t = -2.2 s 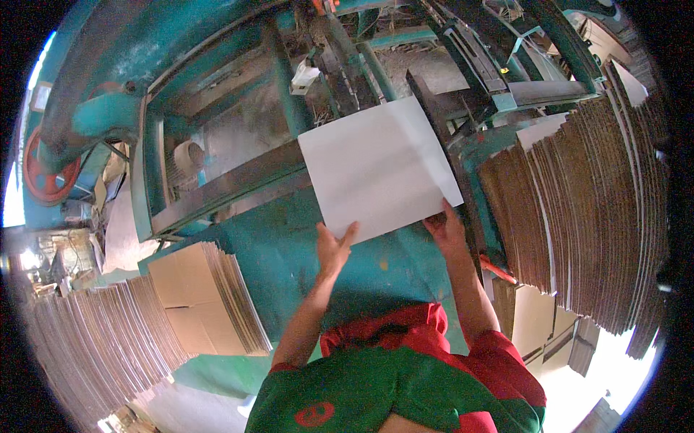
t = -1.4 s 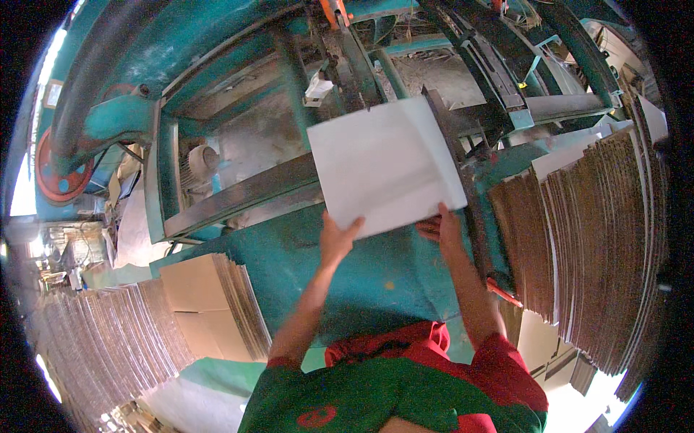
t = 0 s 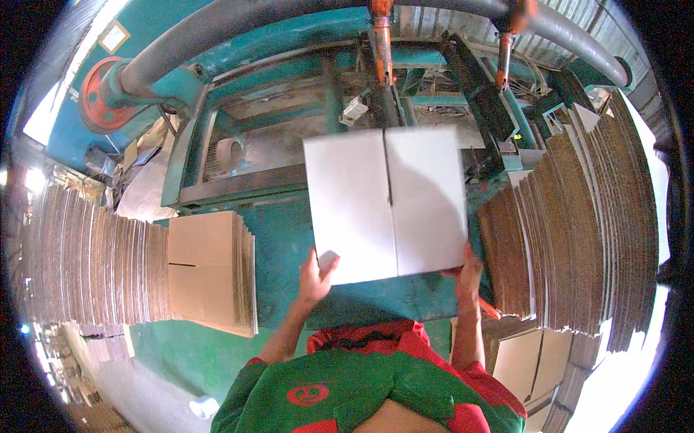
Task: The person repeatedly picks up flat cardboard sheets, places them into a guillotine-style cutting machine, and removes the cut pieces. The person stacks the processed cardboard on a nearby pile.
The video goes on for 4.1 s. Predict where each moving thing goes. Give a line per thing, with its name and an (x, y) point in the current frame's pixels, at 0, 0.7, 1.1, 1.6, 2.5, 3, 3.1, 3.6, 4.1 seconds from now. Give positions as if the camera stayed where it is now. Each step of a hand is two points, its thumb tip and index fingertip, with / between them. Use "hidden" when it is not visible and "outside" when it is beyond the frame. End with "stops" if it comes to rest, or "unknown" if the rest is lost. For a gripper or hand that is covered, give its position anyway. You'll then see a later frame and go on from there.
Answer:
bunch of white cardboard sheets: (388, 202) (401, 201) (391, 244) (341, 315) (340, 326) (240, 265) (211, 282) (193, 281) (199, 272)
left hand: (339, 258)/(326, 252) (343, 255)/(327, 252) (347, 279)/(331, 279) (315, 345)/(300, 342) (310, 347)/(299, 342) (251, 345)/(248, 333) (249, 333)/(253, 326) (233, 302)/(253, 309) (212, 298)/(232, 308)
right hand: (467, 244)/(455, 244) (459, 258)/(457, 261) (465, 281)/(454, 287) (412, 337)/(410, 337) (410, 351)/(404, 354) (349, 314)/(368, 282) (317, 309)/(334, 281) (376, 338)/(383, 327) (399, 360)/(401, 361)

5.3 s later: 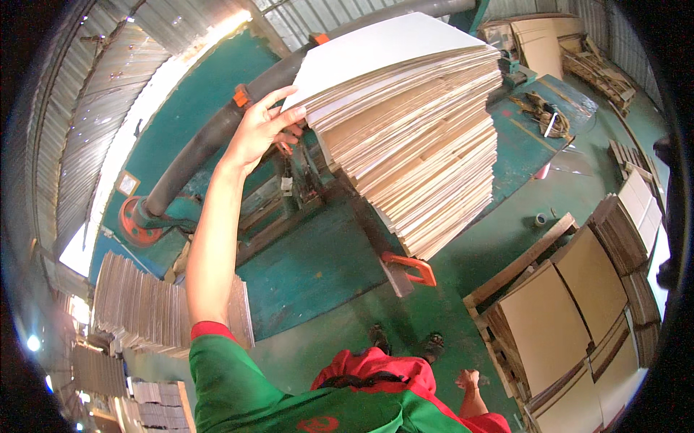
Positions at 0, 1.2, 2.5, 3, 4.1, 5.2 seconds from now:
bunch of white cardboard sheets: (385, 47) (312, 270) (304, 241) (312, 216) (314, 220) (207, 311)
left hand: (300, 111)/(297, 92) (325, 351)/(329, 355) (289, 263)/(283, 262) (304, 253)/(295, 252) (309, 251)/(298, 249) (230, 337)/(241, 347)
right hand: (463, 371)/(460, 375) (321, 309)/(331, 299) (346, 245)/(350, 228) (357, 235)/(361, 242) (373, 237)/(368, 242) (240, 315)/(243, 300)

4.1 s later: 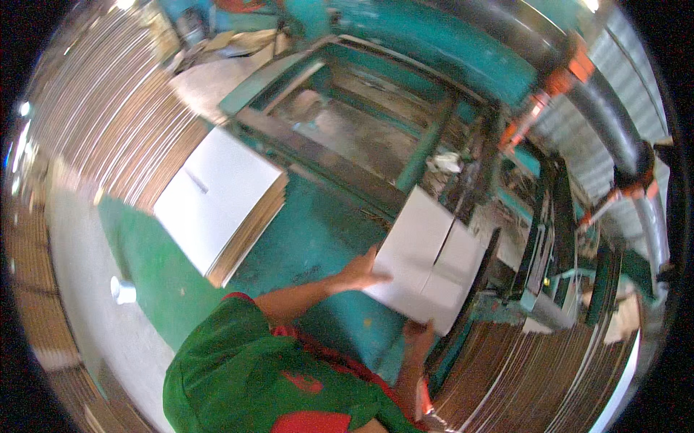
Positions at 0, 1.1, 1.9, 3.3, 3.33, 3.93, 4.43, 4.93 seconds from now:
bunch of white cardboard sheets: (429, 263) (203, 198) (211, 193) stops
bunch of white cardboard sheets: (598, 421) (598, 421) (598, 421) (499, 386) (480, 396) (358, 325) (379, 303) (423, 258)
left hand: (389, 279)/(378, 246) (206, 257)/(209, 266) outside (380, 364)/(386, 353) (365, 376)/(372, 368) (333, 261)/(341, 247) (342, 274)/(343, 245) (362, 263)/(350, 249)
right hand: (433, 319)/(424, 313) (241, 238)/(261, 222) (334, 421)/(331, 419) (342, 432)/(359, 422) (344, 432)/(362, 423) (347, 386)/(363, 378) (400, 334)/(416, 327) (420, 322)/(425, 321)

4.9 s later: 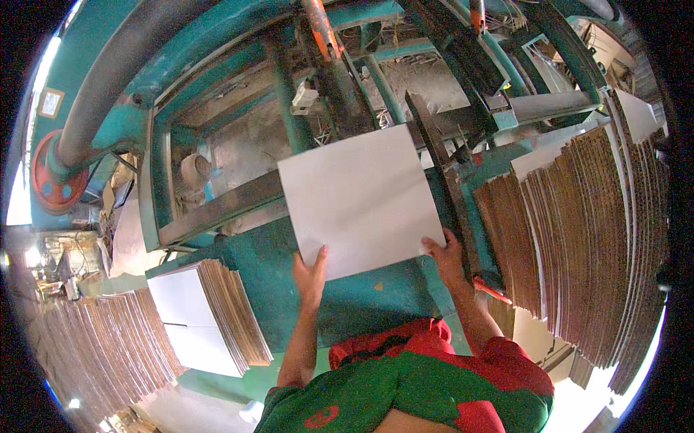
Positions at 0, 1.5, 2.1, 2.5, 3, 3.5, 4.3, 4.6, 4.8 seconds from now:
bunch of white cardboard sheets: (361, 200) (303, 230) (192, 334) (189, 327) stops
bunch of brown cardboard sheets: (668, 230) (668, 230) (668, 230) (668, 230) (668, 230) (671, 209) (590, 390) (491, 310) (436, 320)
left hand: (326, 251)/(311, 248) (304, 290)/(290, 292) (229, 352)/(249, 355) (281, 378)/(286, 377) (586, 391)/(615, 360) (644, 302)/(665, 240) outside (404, 377)/(413, 368) (380, 371)/(383, 365)
right hand: (425, 241)/(431, 232) (390, 246)/(381, 250) (239, 343)/(236, 319) (261, 332)/(265, 312) (451, 389)/(448, 388) (413, 372)/(409, 372) (446, 374)/(444, 370) (470, 386)/(469, 363) (439, 377)/(438, 356)

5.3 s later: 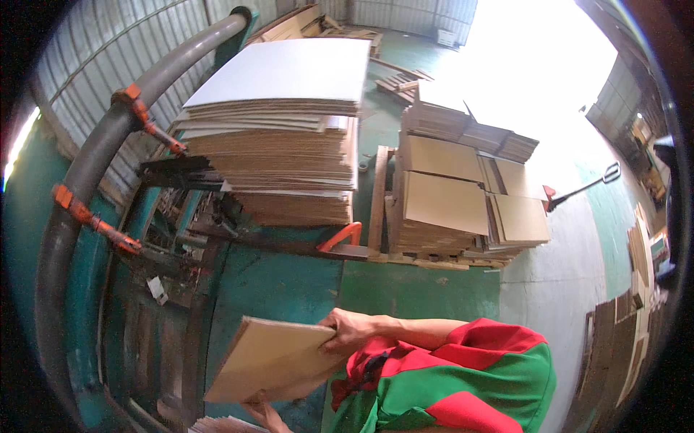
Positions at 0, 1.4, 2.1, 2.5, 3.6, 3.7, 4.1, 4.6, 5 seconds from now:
bunch of brown cardboard sheets: (276, 360) (214, 284) (196, 280) (211, 352) outside outside outside stops
left hand: (256, 391)/(241, 391) (233, 322)/(232, 329) (214, 311)/(218, 318) (266, 386)/(269, 397) outside outside outside (366, 310)/(350, 292) (329, 109)/(309, 81)
right hand: (325, 351)/(316, 339) (253, 265)/(256, 274) (243, 258)/(247, 269) (265, 315)/(273, 328) outside/(231, 420) outside/(230, 425) (334, 387)/(323, 381) (455, 342)/(460, 339) (438, 305)/(438, 309)

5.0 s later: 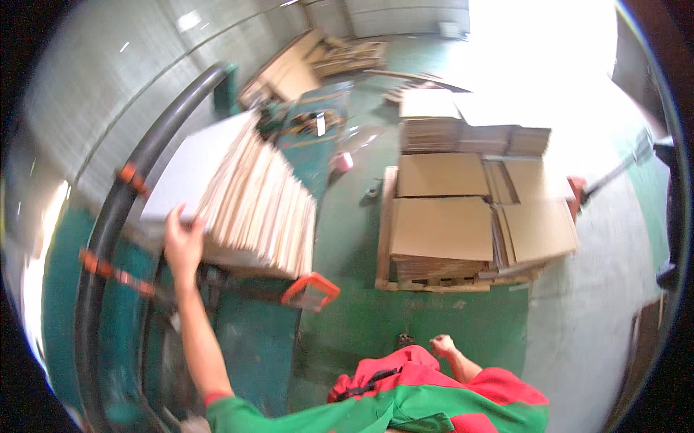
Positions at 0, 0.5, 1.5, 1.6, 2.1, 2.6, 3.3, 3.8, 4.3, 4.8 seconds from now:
bunch of white cardboard sheets: (195, 168) (192, 173) (256, 356) (246, 365) (228, 366) (234, 341) (229, 327) (229, 325) (230, 327) (208, 317)
left hand: (200, 213)/(181, 196) (170, 234)/(159, 220) (310, 417)/(316, 408) (288, 418)/(295, 410) (222, 399)/(210, 406) (233, 372)/(230, 379) (234, 354)/(238, 362) (236, 355)/(240, 365) (236, 356)/(239, 367) (210, 343)/(216, 353)
right hand: (429, 342)/(431, 346) (437, 340)/(436, 344) (269, 378)/(272, 369) (265, 383)/(266, 375) (236, 332)/(228, 315) (256, 324)/(255, 311) (257, 311)/(262, 320) (249, 308)/(259, 317) (253, 309)/(263, 320) (224, 299)/(231, 310)

